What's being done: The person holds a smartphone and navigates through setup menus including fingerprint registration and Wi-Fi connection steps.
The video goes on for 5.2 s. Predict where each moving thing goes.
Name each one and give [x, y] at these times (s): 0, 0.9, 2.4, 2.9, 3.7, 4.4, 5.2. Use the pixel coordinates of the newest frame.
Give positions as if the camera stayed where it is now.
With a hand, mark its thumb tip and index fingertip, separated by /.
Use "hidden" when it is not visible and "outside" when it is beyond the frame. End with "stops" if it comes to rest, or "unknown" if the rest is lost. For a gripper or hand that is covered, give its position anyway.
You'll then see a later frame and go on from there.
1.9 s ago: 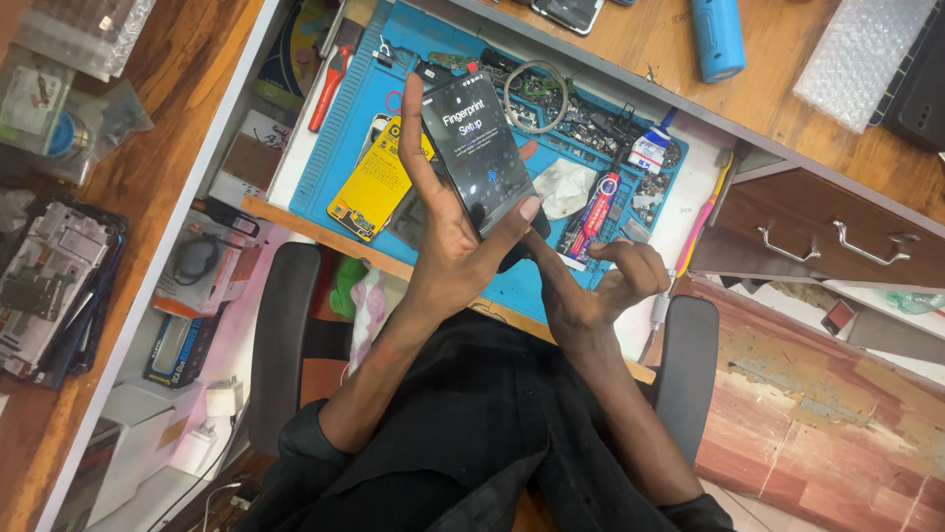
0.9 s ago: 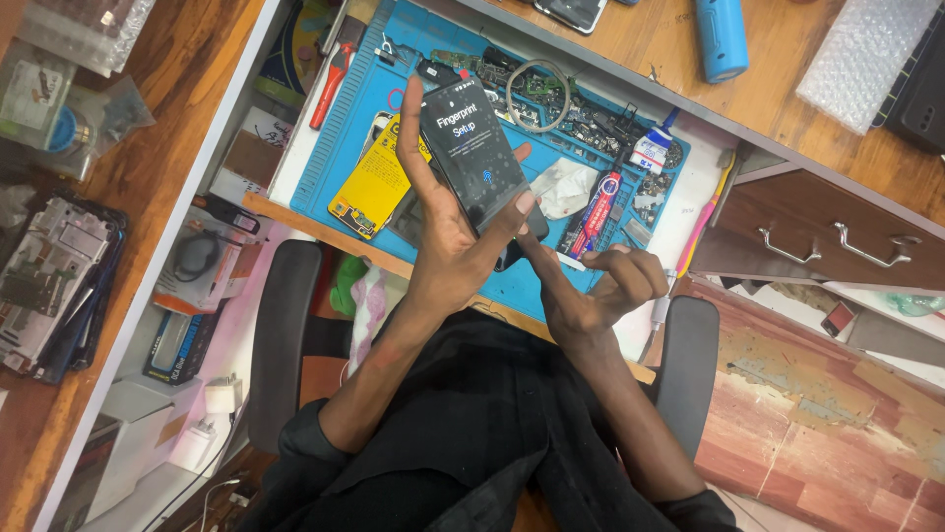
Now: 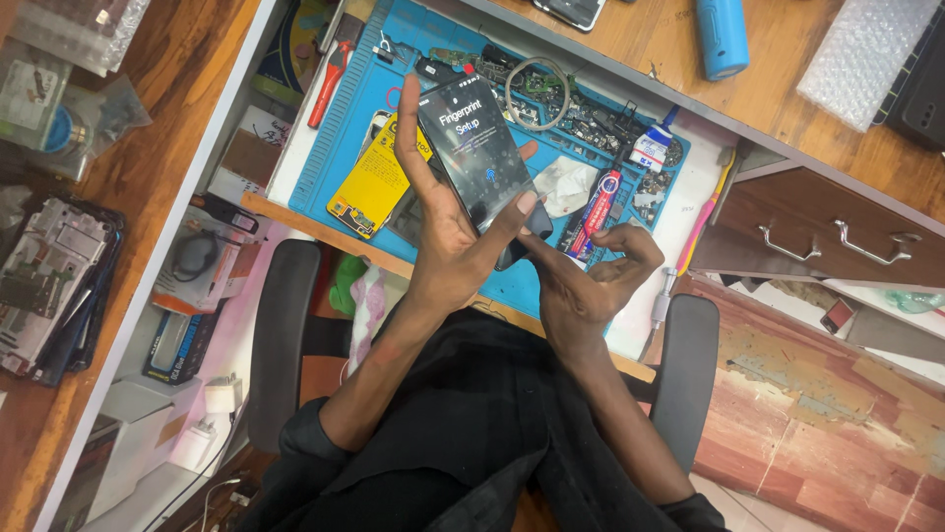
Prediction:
right hand: [521, 248]/[533, 235] [522, 249]/[532, 240] [545, 238]/[530, 241] [537, 243]/[529, 251] stops

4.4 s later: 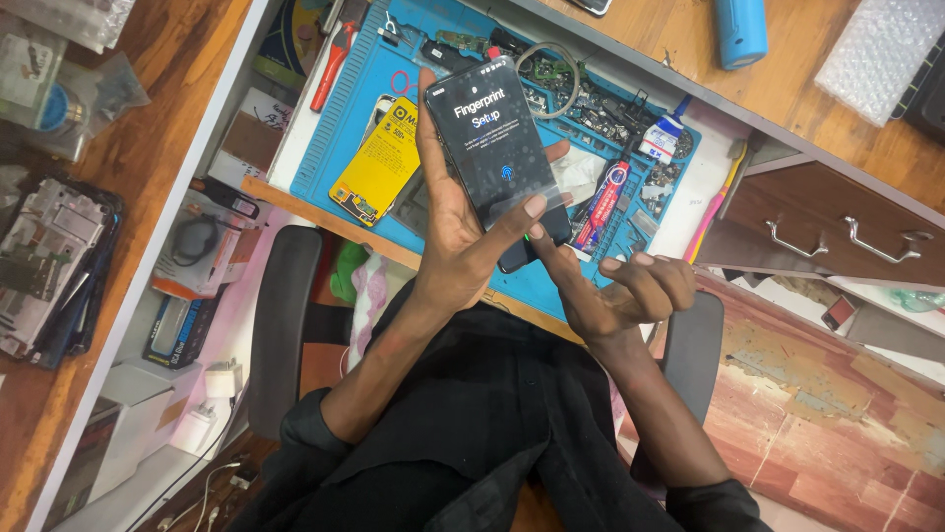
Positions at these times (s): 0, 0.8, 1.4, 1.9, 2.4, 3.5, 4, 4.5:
right hand: [548, 238]/[534, 248] [541, 238]/[534, 251] [536, 242]/[539, 243] [529, 246]/[540, 245] [534, 246]/[545, 238] [532, 243]/[547, 236] [555, 231]/[536, 237] [555, 233]/[536, 236]

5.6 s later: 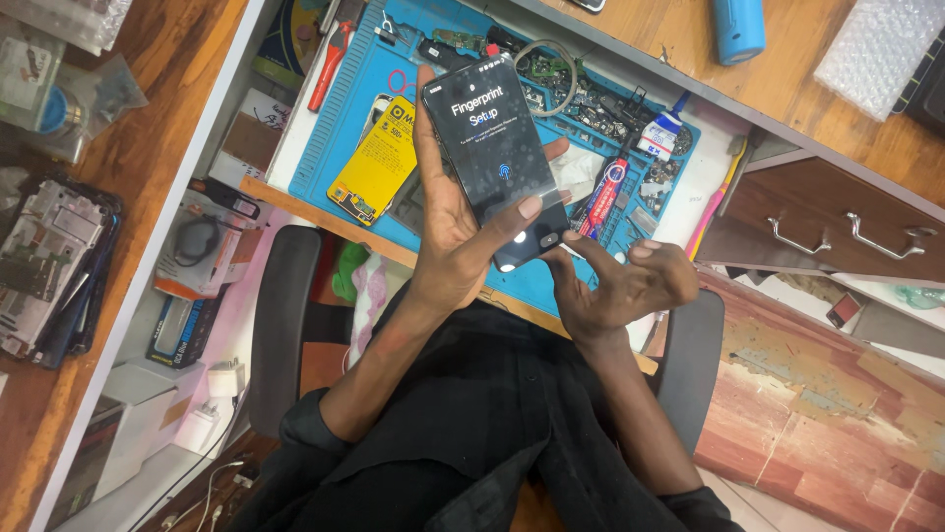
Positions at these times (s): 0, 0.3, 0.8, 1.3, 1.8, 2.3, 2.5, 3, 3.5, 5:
black smartphone: [495, 161] [498, 162] [517, 179] [545, 202] [507, 176] [507, 169] [504, 169] [503, 168] [499, 169] [490, 165]
left hand: [534, 207]/[426, 83] [534, 213]/[429, 83] [539, 246]/[464, 97] [565, 266]/[507, 118] [538, 213]/[446, 78] [536, 202]/[440, 78] [537, 201]/[439, 80] [537, 202]/[439, 82] [536, 206]/[435, 81] [532, 203]/[419, 86]
right hand: [538, 255]/[576, 243] [538, 258]/[563, 242] [662, 334]/[608, 191] [599, 279]/[556, 170] [536, 334]/[578, 245] [550, 248]/[544, 250] [551, 243]/[538, 251] [540, 244]/[539, 245] [536, 252]/[553, 244] [543, 236]/[532, 239]

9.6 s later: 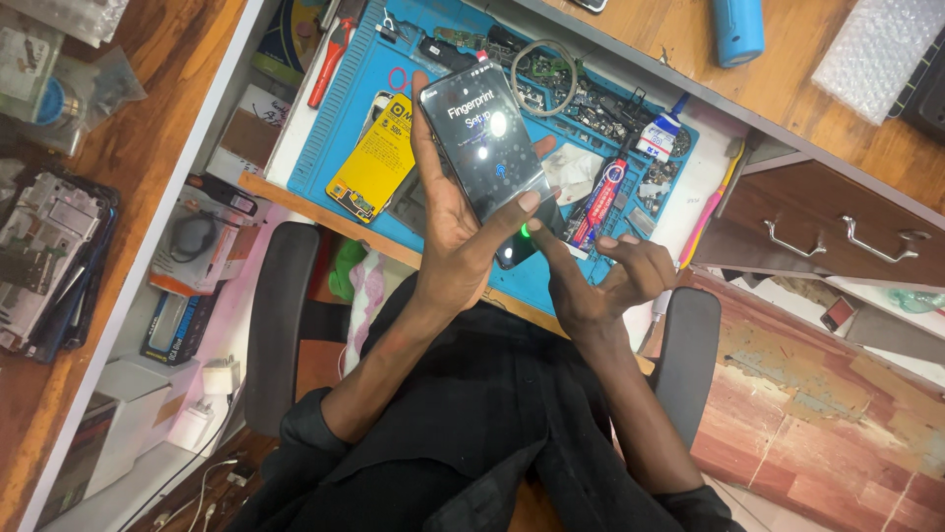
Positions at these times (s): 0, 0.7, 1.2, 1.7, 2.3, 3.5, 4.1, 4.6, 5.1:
right hand: [557, 230]/[535, 236] [557, 231]/[535, 243] [546, 230]/[539, 239] [558, 227]/[539, 237] [558, 239]/[534, 246] [549, 244]/[534, 253] stops

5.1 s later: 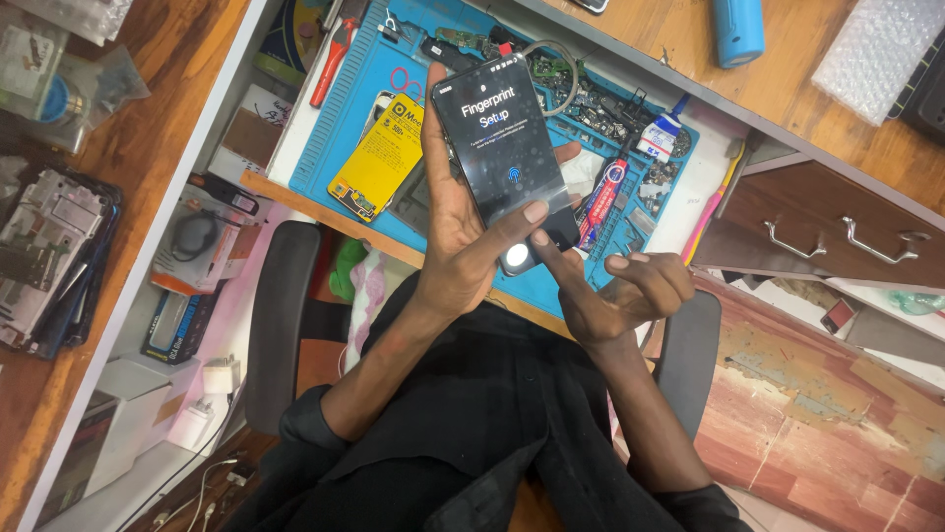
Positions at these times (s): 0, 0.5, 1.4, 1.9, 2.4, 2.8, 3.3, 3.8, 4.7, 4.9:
black smartphone: [503, 163] [504, 163] [506, 163] [503, 163] [501, 163] [495, 177] [501, 180] stops
right hand: [547, 245]/[537, 254] [549, 242]/[553, 245] [549, 246]/[549, 247] [546, 245]/[546, 248] [537, 248]/[552, 245] [541, 252]/[565, 249] [530, 274]/[551, 283] [539, 246]/[545, 256] [532, 268]/[579, 290] [551, 246]/[591, 288]

